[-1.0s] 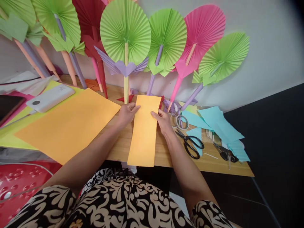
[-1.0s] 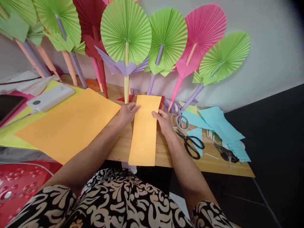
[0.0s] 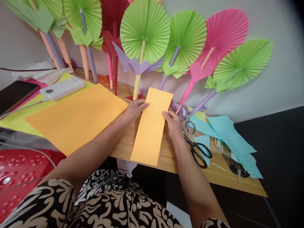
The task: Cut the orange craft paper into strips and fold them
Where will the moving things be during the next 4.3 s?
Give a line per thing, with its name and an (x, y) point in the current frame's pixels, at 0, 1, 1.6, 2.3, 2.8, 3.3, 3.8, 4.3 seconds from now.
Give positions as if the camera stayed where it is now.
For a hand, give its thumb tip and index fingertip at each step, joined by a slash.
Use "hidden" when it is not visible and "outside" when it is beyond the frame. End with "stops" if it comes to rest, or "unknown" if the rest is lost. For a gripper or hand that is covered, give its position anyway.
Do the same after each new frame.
orange paper strip: (151, 125) (151, 117) (154, 106) (153, 105) (158, 99) (162, 92) (161, 89) (159, 87)
left hand: (152, 103)/(147, 108) (147, 100)/(142, 106) (148, 102)/(142, 108) (146, 100)/(140, 106) (153, 104)/(148, 106) (149, 101)/(143, 108) (149, 99)/(143, 106) (148, 98)/(142, 105)
right hand: (162, 112)/(165, 118) (160, 113)/(161, 119) (168, 109)/(163, 116) (159, 113)/(162, 120) (162, 111)/(164, 120) (161, 112)/(161, 119) (159, 114)/(160, 121) (157, 117)/(159, 124)

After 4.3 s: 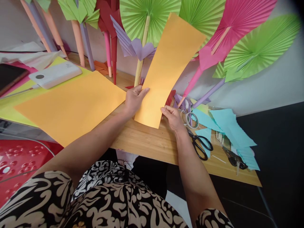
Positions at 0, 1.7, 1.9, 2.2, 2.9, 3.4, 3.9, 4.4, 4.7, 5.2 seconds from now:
orange paper strip: (164, 75) (156, 64) (155, 64) (172, 94) (182, 98) (158, 110) (157, 115) (157, 128) (155, 130) (154, 134)
right hand: (160, 108)/(161, 116) (154, 120)/(157, 125) (169, 106)/(158, 111) (174, 101)/(170, 99) (189, 98)/(186, 96) (167, 102)/(162, 104) (170, 100)/(167, 107) (172, 100)/(170, 107) (173, 99)/(169, 101) (168, 100)/(166, 104)

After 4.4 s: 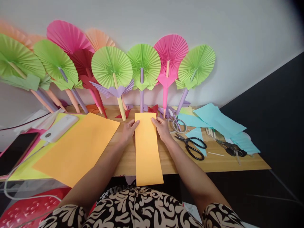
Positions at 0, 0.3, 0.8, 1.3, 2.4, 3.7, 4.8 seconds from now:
orange paper strip: (147, 146) (147, 147) (147, 151) (148, 152) (145, 139) (131, 129) (139, 151)
left hand: (140, 121)/(141, 123) (136, 120)/(136, 124) (146, 118)/(148, 115) (148, 117)/(145, 122) (133, 107)/(132, 111) unknown
right hand: (151, 118)/(153, 124) (152, 117)/(152, 119) (150, 119)/(150, 121) (148, 120)/(148, 123) (146, 124)/(146, 126) (143, 126)/(145, 128) (176, 105)/(185, 96)

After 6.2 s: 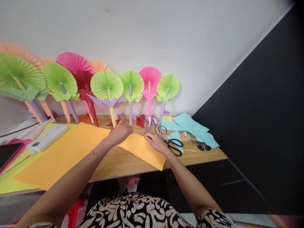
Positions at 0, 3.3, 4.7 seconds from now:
orange paper strip: (137, 145) (145, 150) (155, 161)
right hand: (145, 138)/(143, 141) (125, 134)/(123, 131) (155, 145)/(153, 149)

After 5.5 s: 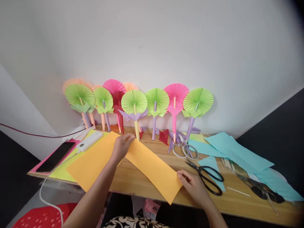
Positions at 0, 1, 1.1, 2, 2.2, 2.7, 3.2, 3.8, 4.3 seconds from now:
orange paper strip: (151, 166) (148, 166) (148, 165) (156, 171) stops
green paper fan with yellow handle and purple winged heart: (135, 109) (135, 109) (135, 109) (135, 109) (135, 109) (138, 109) stops
left hand: (134, 136)/(135, 140) (136, 135)/(135, 140) (135, 134)/(134, 139) (136, 122)/(135, 121) (138, 123)/(136, 122) (139, 123)/(138, 122) (138, 123)/(137, 122) stops
right hand: (179, 173)/(178, 180) (149, 156)/(146, 145) (151, 156)/(146, 149) (141, 137)/(141, 130) (136, 135)/(137, 129) (136, 135)/(136, 131) stops

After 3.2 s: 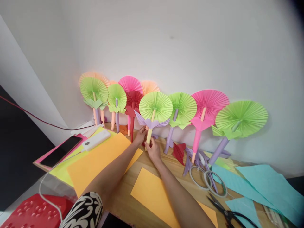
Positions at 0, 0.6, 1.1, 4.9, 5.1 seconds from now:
peach paper fan: (150, 87) (154, 88) (154, 88) (161, 89) (161, 89)
left hand: (149, 129)/(149, 127) (149, 129)/(149, 127) (148, 131)/(147, 126) (152, 89)/(166, 79) (154, 89)/(165, 79)

